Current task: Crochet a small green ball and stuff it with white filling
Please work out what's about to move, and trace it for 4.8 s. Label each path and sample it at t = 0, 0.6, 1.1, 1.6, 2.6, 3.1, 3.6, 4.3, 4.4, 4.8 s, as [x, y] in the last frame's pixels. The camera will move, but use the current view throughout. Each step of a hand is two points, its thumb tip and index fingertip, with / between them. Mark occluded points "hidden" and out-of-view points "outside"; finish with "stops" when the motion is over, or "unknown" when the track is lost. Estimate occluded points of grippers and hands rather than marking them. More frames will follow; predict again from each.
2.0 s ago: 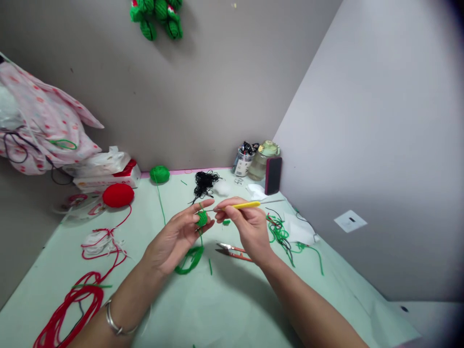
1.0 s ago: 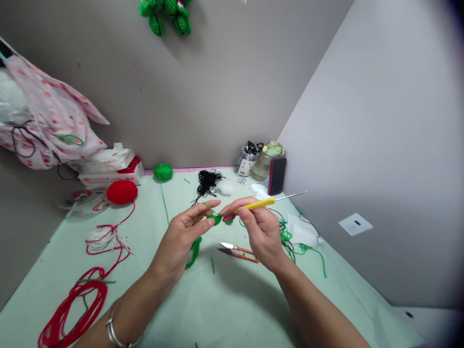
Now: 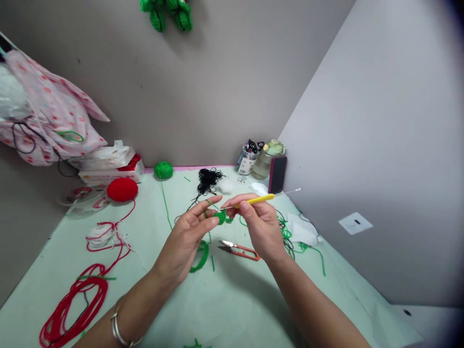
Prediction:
yellow-handled crochet hook: [258, 199] [232, 251] [253, 213] [253, 205] [258, 227] [246, 248] [264, 204] [257, 207] [250, 235] [268, 215]
right hand: [239, 200]/[228, 206] [226, 226]/[208, 227] [229, 211]/[218, 211] [234, 206]/[225, 210] [236, 219]/[222, 220] [228, 225]/[214, 221] [243, 205]/[232, 213] [233, 209]/[223, 214] [228, 220]/[216, 220] [242, 211]/[230, 212]

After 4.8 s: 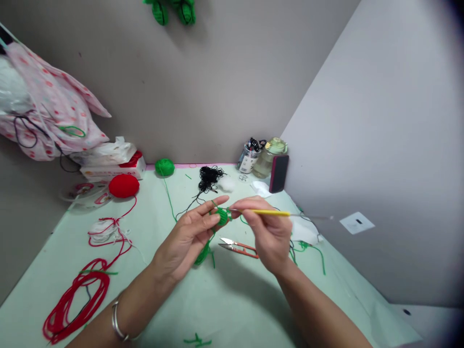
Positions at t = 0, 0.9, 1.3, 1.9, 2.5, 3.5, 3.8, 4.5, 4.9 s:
yellow-handled crochet hook: [271, 213] [266, 195] [270, 222] [271, 205] [263, 194] [282, 189] [288, 187] [261, 210] [273, 225]
small green crochet piece: [222, 217] [223, 216] [220, 213] [216, 214] [220, 221] [307, 188] [285, 201] [232, 230] [237, 233]
loose coil of green yarn: [202, 252] [202, 252] [202, 252] [202, 252] [202, 252] [133, 214] [129, 216] [123, 219] [123, 219]
left hand: [224, 214]/[229, 199] [222, 215]/[224, 200] [219, 213]/[221, 198] [219, 210]/[222, 195] [224, 219]/[232, 203] [131, 172]/[134, 180] [169, 191]/[167, 190] [212, 222]/[227, 235] [241, 238]/[238, 199]
right hand: [244, 209]/[233, 209] [249, 199]/[238, 207] [246, 218]/[232, 219] [247, 206]/[235, 209] [251, 196]/[243, 203] [313, 176]/[305, 177] [292, 184]/[283, 189] [244, 211]/[234, 215] [249, 220]/[239, 219]

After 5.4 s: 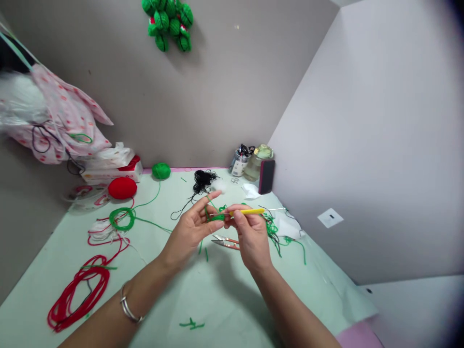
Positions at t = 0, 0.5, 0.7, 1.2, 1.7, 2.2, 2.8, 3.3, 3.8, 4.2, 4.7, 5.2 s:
yellow-handled crochet hook: [250, 212] [254, 202] [240, 203] [245, 198] [248, 196] [254, 199] [248, 217] [238, 230] [250, 202] [226, 240] [252, 202] [251, 199]
small green crochet piece: [218, 218] [204, 206] [213, 210] [212, 209] [216, 211] [213, 212] [209, 210] [211, 213] [211, 213] [211, 213] [208, 215] [209, 216]
left hand: [225, 219]/[220, 192] [208, 201]/[212, 189] [215, 207]/[216, 193] [216, 206]/[217, 192] [218, 209]/[217, 193] [214, 211]/[216, 194] [213, 210]/[213, 195] [215, 206]/[215, 194] [213, 210]/[216, 192] [217, 207]/[216, 195] [212, 207]/[218, 195] [212, 212]/[218, 198]
right hand: [235, 209]/[227, 211] [234, 200]/[226, 200] [223, 201]/[216, 201] [230, 199]/[223, 201] [237, 196]/[230, 202] [240, 202]/[229, 206] [228, 212]/[217, 212] [223, 217]/[210, 209] [233, 203]/[226, 205] [219, 216]/[210, 213] [236, 203]/[229, 202] [238, 201]/[231, 204]

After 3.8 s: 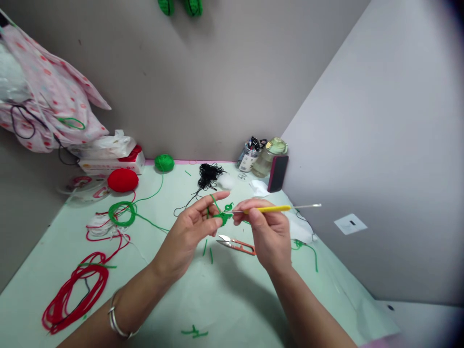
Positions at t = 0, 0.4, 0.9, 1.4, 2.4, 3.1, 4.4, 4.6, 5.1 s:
yellow-handled crochet hook: [271, 209] [241, 255] [275, 210] [274, 207] [269, 204] [263, 248] [242, 261] [281, 219] [242, 254]
right hand: [249, 209]/[240, 211] [231, 223]/[221, 220] [253, 209]/[245, 208] [256, 207]/[247, 211] [251, 204]/[242, 207] [237, 227]/[223, 225] [235, 229]/[218, 227] [253, 215]/[241, 211] [231, 227]/[221, 221]

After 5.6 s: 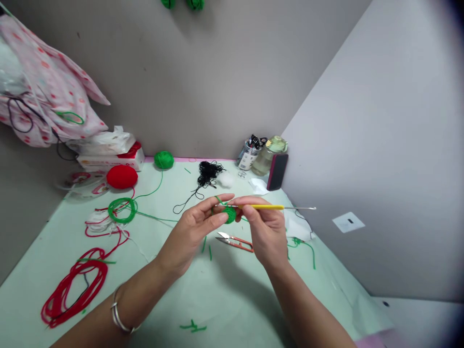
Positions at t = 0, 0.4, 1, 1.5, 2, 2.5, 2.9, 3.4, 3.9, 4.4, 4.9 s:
yellow-handled crochet hook: [265, 207] [269, 202] [266, 199] [274, 205] [279, 212] [269, 208] [261, 205] [273, 198] [277, 210] [257, 258] [262, 248]
small green crochet piece: [228, 215] [222, 219] [228, 215] [224, 215] [223, 212] [222, 218] [226, 219] [225, 215] [223, 214] [219, 209] [224, 218]
left hand: [231, 213]/[235, 197] [228, 212]/[233, 195] [229, 212]/[233, 196] [228, 215]/[229, 196] [225, 209]/[228, 192] [228, 214]/[229, 191] [233, 219]/[232, 195] [227, 215]/[229, 196] [223, 215]/[228, 197] [224, 211]/[222, 192] [230, 213]/[232, 196]
right hand: [242, 205]/[233, 204] [252, 201]/[242, 205] [253, 198]/[243, 203] [254, 205]/[241, 210] [254, 208]/[242, 207] [249, 208]/[237, 209] [243, 210]/[236, 210] [257, 200]/[247, 205] [250, 210]/[239, 212] [232, 227]/[218, 222] [238, 225]/[226, 218]

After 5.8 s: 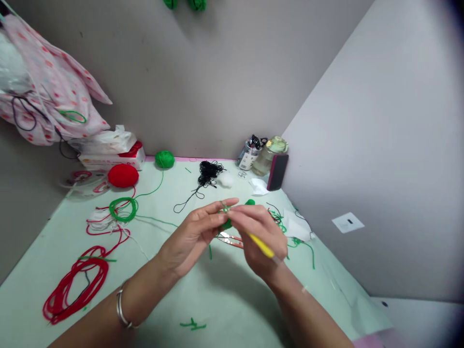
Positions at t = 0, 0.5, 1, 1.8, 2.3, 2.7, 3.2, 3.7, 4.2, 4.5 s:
yellow-handled crochet hook: [261, 245] [275, 213] [275, 205] [272, 212] [285, 204] [281, 205] [283, 215] [274, 220] [278, 214] [276, 202]
small green crochet piece: [225, 223] [223, 218] [227, 219] [232, 220] [225, 215] [225, 215] [226, 215] [232, 220] [234, 214] [232, 218]
left hand: [230, 211]/[237, 200] [225, 211]/[233, 191] [229, 215]/[235, 194] [234, 220]/[237, 194] [226, 210]/[232, 204] [225, 209]/[229, 205] [228, 212]/[230, 207] [234, 216]/[228, 184] [233, 213]/[232, 189] [233, 216]/[232, 191]
right hand: [238, 222]/[228, 216] [252, 211]/[244, 208] [256, 206]/[244, 210] [247, 208]/[236, 208] [264, 201]/[253, 202] [259, 203]/[248, 205] [257, 208]/[245, 211] [246, 214]/[235, 212] [253, 207]/[245, 204] [259, 202]/[247, 206]

